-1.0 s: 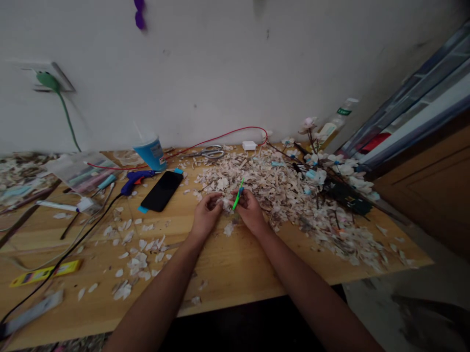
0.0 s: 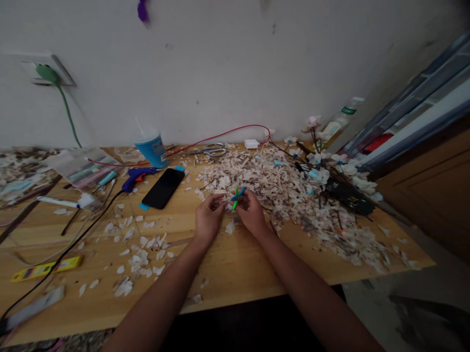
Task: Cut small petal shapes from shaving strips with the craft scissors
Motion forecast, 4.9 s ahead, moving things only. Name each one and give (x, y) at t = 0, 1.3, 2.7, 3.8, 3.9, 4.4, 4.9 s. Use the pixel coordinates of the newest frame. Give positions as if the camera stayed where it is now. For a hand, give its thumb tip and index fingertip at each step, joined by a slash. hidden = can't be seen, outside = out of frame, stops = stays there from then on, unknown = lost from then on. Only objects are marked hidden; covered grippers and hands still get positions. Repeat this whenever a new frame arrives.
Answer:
green and blue craft scissors: (237, 197) (232, 197) (222, 200) stops
small pale shaving strip: (226, 200) (213, 198) (209, 198) (214, 197) stops
left hand: (227, 202)/(224, 196) (215, 196)/(210, 194) (212, 194)/(208, 194) (214, 193)/(212, 196) stops
right hand: (232, 204)/(236, 195) (231, 209)/(233, 198) (228, 214)/(226, 201) (228, 210)/(228, 205) stops

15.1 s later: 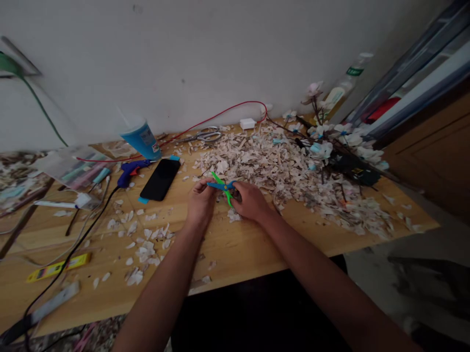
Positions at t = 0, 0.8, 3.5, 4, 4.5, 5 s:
green and blue craft scissors: (225, 187) (226, 186) hidden hidden (298, 282) (235, 182)
left hand: (217, 182)/(211, 181) (216, 181)/(214, 182) (220, 177)/(220, 171) (224, 169)/(218, 167) (222, 180)/(221, 179) (215, 180)/(212, 174)

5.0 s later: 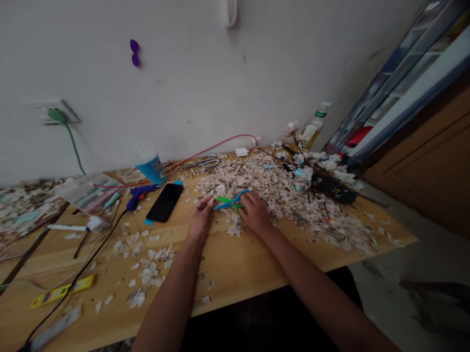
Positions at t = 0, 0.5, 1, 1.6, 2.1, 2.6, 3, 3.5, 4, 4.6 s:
green and blue craft scissors: (233, 202) (233, 208) (233, 208) (233, 209) (233, 213) (235, 212) (235, 213) (237, 205) (233, 210) (243, 200)
left hand: (215, 201)/(213, 196) (216, 202)/(217, 199) (214, 202)/(217, 198) (216, 203)/(220, 199) (221, 212)/(230, 208) (224, 217)/(236, 211) (231, 214)/(237, 206) (226, 206)/(227, 198) (229, 209)/(227, 196) (234, 211)/(232, 200)
right hand: (240, 206)/(237, 197) (243, 215)/(239, 206) (242, 215)/(239, 207) (242, 216)/(240, 208) (242, 219)/(239, 210) (242, 219)/(236, 209) (239, 217)/(236, 210) (244, 211)/(242, 212) (239, 219)/(238, 213) (243, 210)/(242, 207)

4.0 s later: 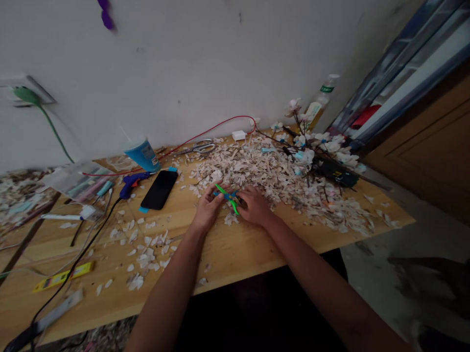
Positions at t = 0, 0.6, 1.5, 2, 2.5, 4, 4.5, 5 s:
green and blue craft scissors: (229, 197) (239, 186) (251, 177) (263, 172) (227, 170) (228, 183) (227, 184) (225, 185)
long pale shaving strip: hidden hidden (243, 211) (246, 212) (208, 182) (215, 186) (216, 189) (211, 189)
left hand: (223, 195)/(222, 183) (230, 198)/(227, 186) (231, 195)/(230, 194) (241, 212)/(244, 211) (207, 186)/(208, 189) (208, 184)/(212, 186) (209, 183)/(209, 180) (202, 182)/(206, 180)
right hand: (235, 206)/(234, 200) (239, 196)/(238, 194) (241, 187)/(239, 186) (252, 180)/(248, 181) (219, 183)/(222, 172) (225, 189)/(222, 179) (224, 190)/(219, 182) (219, 191)/(222, 189)

